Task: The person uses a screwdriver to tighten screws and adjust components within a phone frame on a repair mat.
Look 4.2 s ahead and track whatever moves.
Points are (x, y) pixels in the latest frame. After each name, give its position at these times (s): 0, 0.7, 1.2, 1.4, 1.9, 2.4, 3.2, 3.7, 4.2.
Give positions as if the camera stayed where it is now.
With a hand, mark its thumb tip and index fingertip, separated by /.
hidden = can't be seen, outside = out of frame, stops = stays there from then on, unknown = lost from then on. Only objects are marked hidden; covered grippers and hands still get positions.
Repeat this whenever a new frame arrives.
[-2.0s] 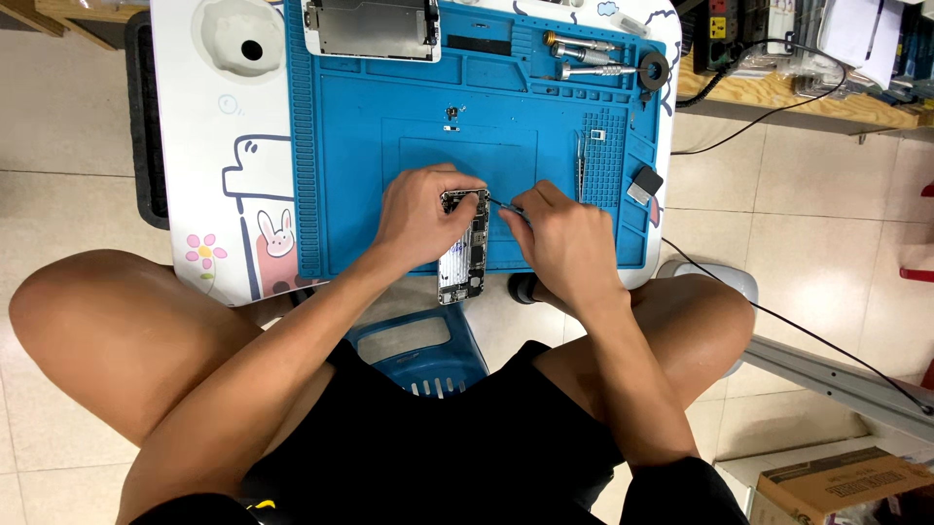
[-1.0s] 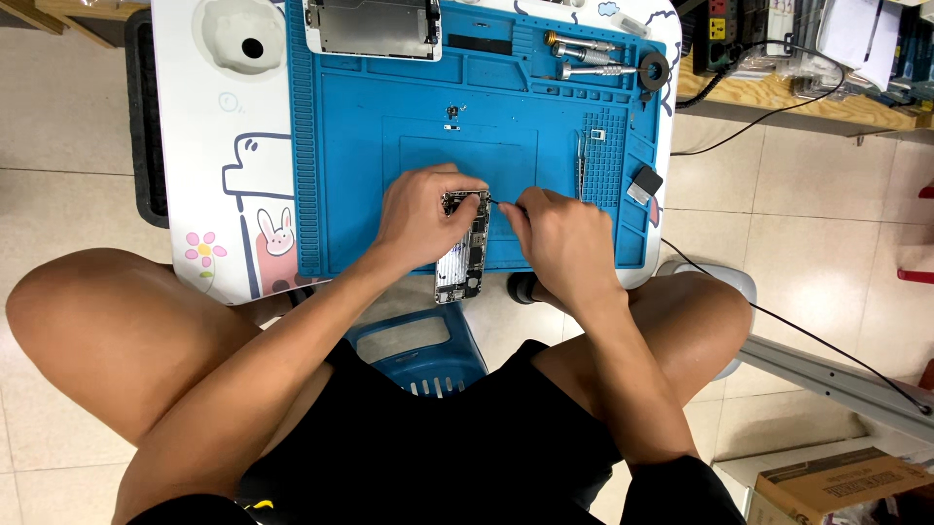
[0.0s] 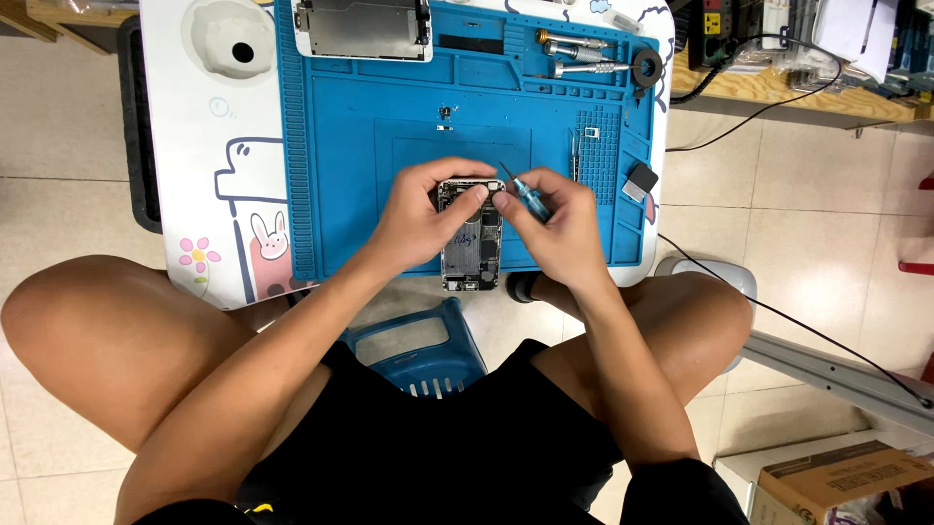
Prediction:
opened phone frame: (471, 235) (461, 257) (461, 264) (461, 265) (462, 267) (460, 260) (465, 265) (464, 244) (458, 230)
light blue precision screwdriver: (530, 198) (509, 214) (508, 223) (511, 227) (513, 229) (511, 215) (517, 221) (503, 200) (553, 145)
left hand: (484, 188)/(500, 170) (474, 202)/(490, 191) (470, 209)/(485, 203) (471, 215)/(487, 209) (473, 210)/(488, 207) (467, 196)/(486, 195) (474, 207)/(490, 201) (465, 185)/(479, 175) (474, 185)/(474, 171)
right hand: (499, 194)/(500, 193) (490, 211)/(488, 204) (484, 217)/(482, 217) (486, 221)/(490, 228) (491, 219)/(495, 231) (489, 206)/(485, 215) (498, 209)/(498, 224) (483, 195)/(477, 186) (547, 143)/(552, 130)

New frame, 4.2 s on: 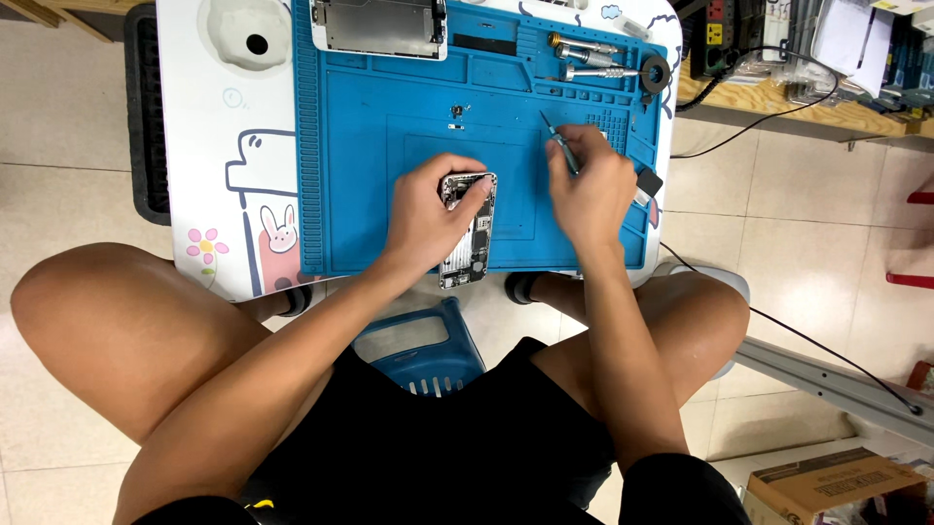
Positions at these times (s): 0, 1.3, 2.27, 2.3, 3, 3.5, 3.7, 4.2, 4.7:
light blue precision screwdriver: (563, 147) (561, 138) (515, 199) (515, 199) (554, 199) stops
left hand: (485, 184)/(485, 171) (477, 187)/(466, 180) (495, 188)/(506, 182) (495, 189)/(506, 183) (488, 181)/(493, 186) (486, 193)/(496, 198) stops
right hand: (557, 145)/(562, 133) (553, 128)/(552, 115) (519, 196)/(497, 193) (519, 196)/(497, 193) (530, 195)/(533, 186) (525, 197)/(522, 196) stops

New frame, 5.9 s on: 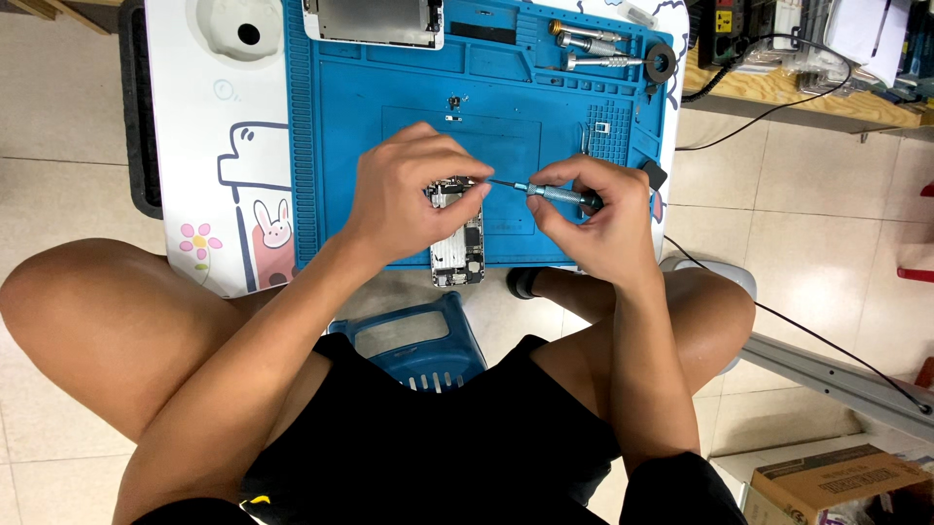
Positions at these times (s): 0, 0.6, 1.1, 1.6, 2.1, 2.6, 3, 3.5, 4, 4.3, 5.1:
opened phone frame: (457, 229) (457, 228) (452, 187) (443, 177) (433, 184) (419, 196) (418, 201) (421, 201) (423, 202) (422, 201) (430, 208)
light blue precision screwdriver: (547, 191) (556, 180) (547, 174) (508, 173) (501, 176) (504, 179) (500, 182) (505, 182) (507, 181) (510, 180) (523, 174)
left hand: (478, 181)/(490, 182) (442, 184)/(438, 172) (436, 147)/(441, 125) (453, 145)/(456, 121) (450, 148)/(456, 127) (428, 149)/(438, 133) (430, 152)/(441, 138) (431, 153)/(456, 141) (444, 156)/(457, 141) (442, 159)/(455, 147) (450, 150)/(466, 139)
right hand: (530, 194)/(529, 177) (537, 180)/(533, 166) (537, 171)/(531, 161) (514, 174)/(495, 171) (510, 178)/(494, 174) (505, 176)/(494, 172) (501, 177)/(490, 175) (506, 176)/(494, 174) (508, 175)/(497, 172) (511, 173)/(501, 169) (524, 168)/(517, 161)

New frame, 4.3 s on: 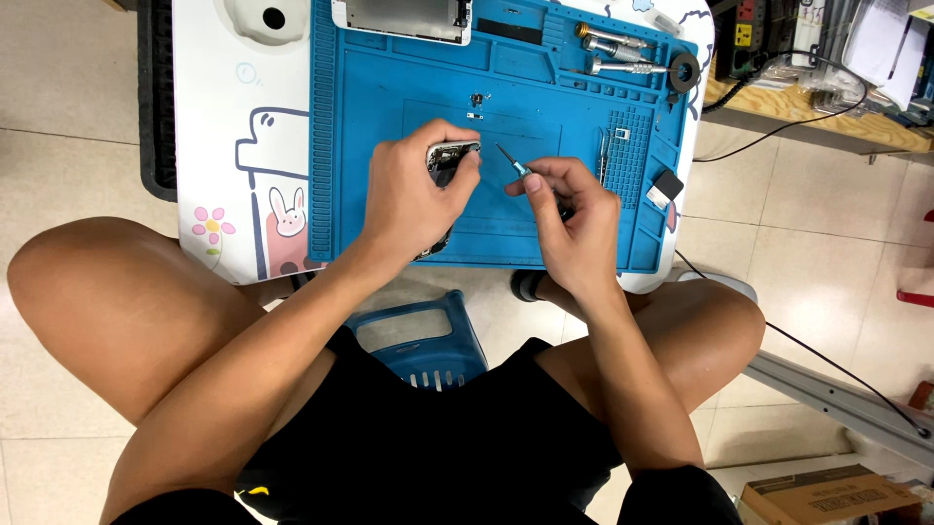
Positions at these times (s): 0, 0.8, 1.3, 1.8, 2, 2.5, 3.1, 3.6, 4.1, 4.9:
opened phone frame: (442, 197) (449, 205) (455, 216) (450, 224) stops
light blue precision screwdriver: (531, 181) (544, 176) (554, 177) (558, 184) (553, 187) (543, 191) (550, 187) (547, 187) (548, 182) (560, 167)
left hand: (464, 156)/(478, 145) (473, 148)/(489, 137) (483, 167)/(496, 154) (471, 177)/(463, 167) (466, 180)/(459, 169) (489, 173)/(495, 172) (409, 132)/(418, 139) (412, 134)/(420, 136) (415, 141)/(416, 119) (467, 179)/(464, 168)
right hand: (532, 174)/(522, 169) (546, 170)/(539, 163) (549, 171)/(547, 160) (553, 185)/(551, 174) (547, 188)/(544, 178) (533, 188)/(532, 179) (539, 183)/(538, 173) (539, 186)/(536, 175) (535, 182)/(536, 171) (550, 163)/(541, 157)

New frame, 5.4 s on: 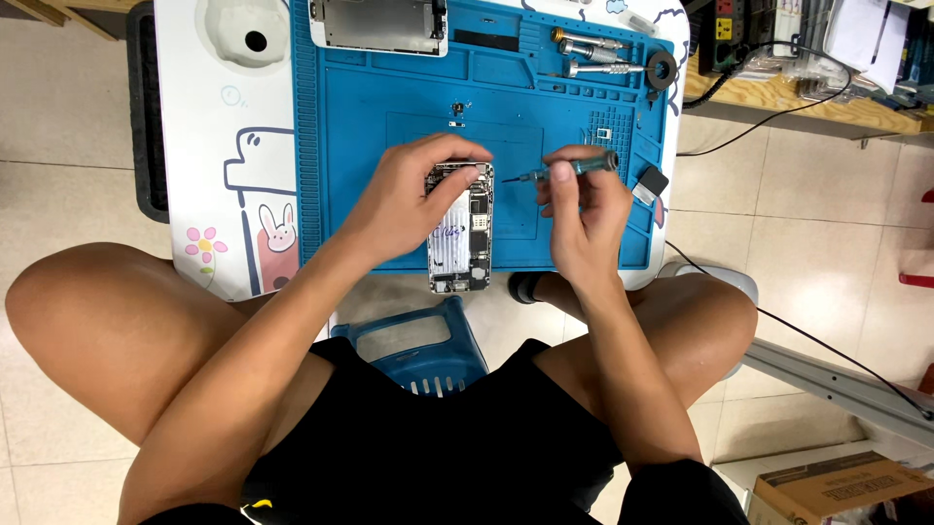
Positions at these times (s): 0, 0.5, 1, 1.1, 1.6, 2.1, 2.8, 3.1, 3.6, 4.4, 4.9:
light blue precision screwdriver: (563, 169) (525, 200) (567, 192) (579, 197) (543, 217) (543, 218) (542, 216) (542, 216) (542, 215) (579, 181) (562, 170)
left hand: (474, 166)/(494, 156) (474, 169)/(489, 167) (471, 172)/(473, 137) (474, 168)/(483, 150) (476, 168)/(487, 154) (479, 170)/(488, 158) (479, 173)/(487, 160) (480, 175)/(488, 161) (482, 174)/(490, 157) (483, 179)/(491, 168) (480, 183)/(473, 172)
right hand: (565, 163)/(547, 160) (509, 201)/(505, 192) (564, 189)/(555, 164) (583, 200)/(569, 178) (532, 210)/(529, 199) (530, 209)/(527, 201) (526, 209)/(527, 200) (527, 209)/(527, 200) (527, 206)/(527, 200) (605, 168)/(576, 173) (575, 155)/(555, 163)

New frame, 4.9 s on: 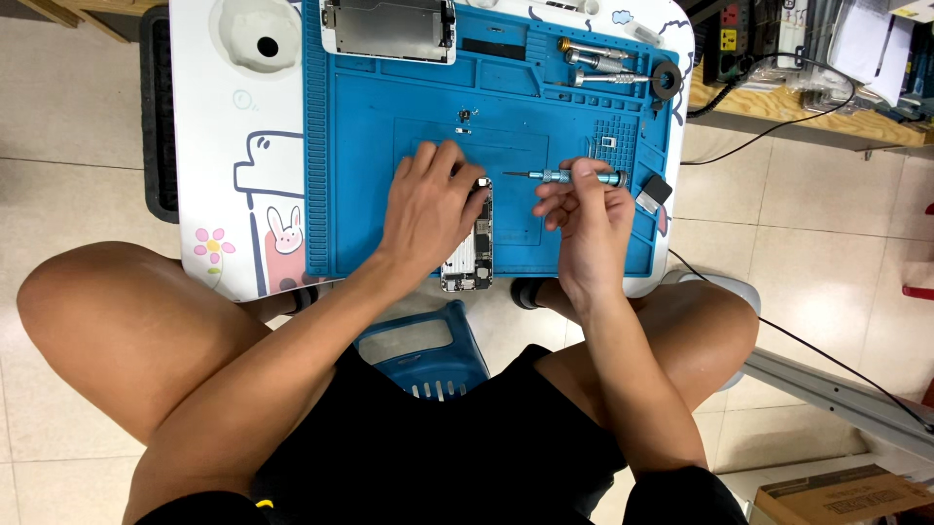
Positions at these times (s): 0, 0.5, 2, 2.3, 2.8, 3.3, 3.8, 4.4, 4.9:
light blue precision screwdriver: (566, 176) (548, 174) (524, 173) stops
left hand: (485, 188)/(478, 178) (488, 176)/(489, 169) (395, 176)/(400, 173) (452, 202)/(450, 175) (462, 215)/(461, 179) (461, 212)/(467, 188) (483, 194)/(488, 177) (481, 195)/(480, 195) (467, 189)/(477, 180)
right hand: (580, 163)/(560, 170) (563, 160)/(543, 169) (516, 190)/(510, 185) (488, 185)/(487, 185) (489, 181)/(488, 184) (490, 189)/(486, 186) (498, 175)/(498, 180) (494, 186)/(479, 187) (504, 188)/(499, 186)

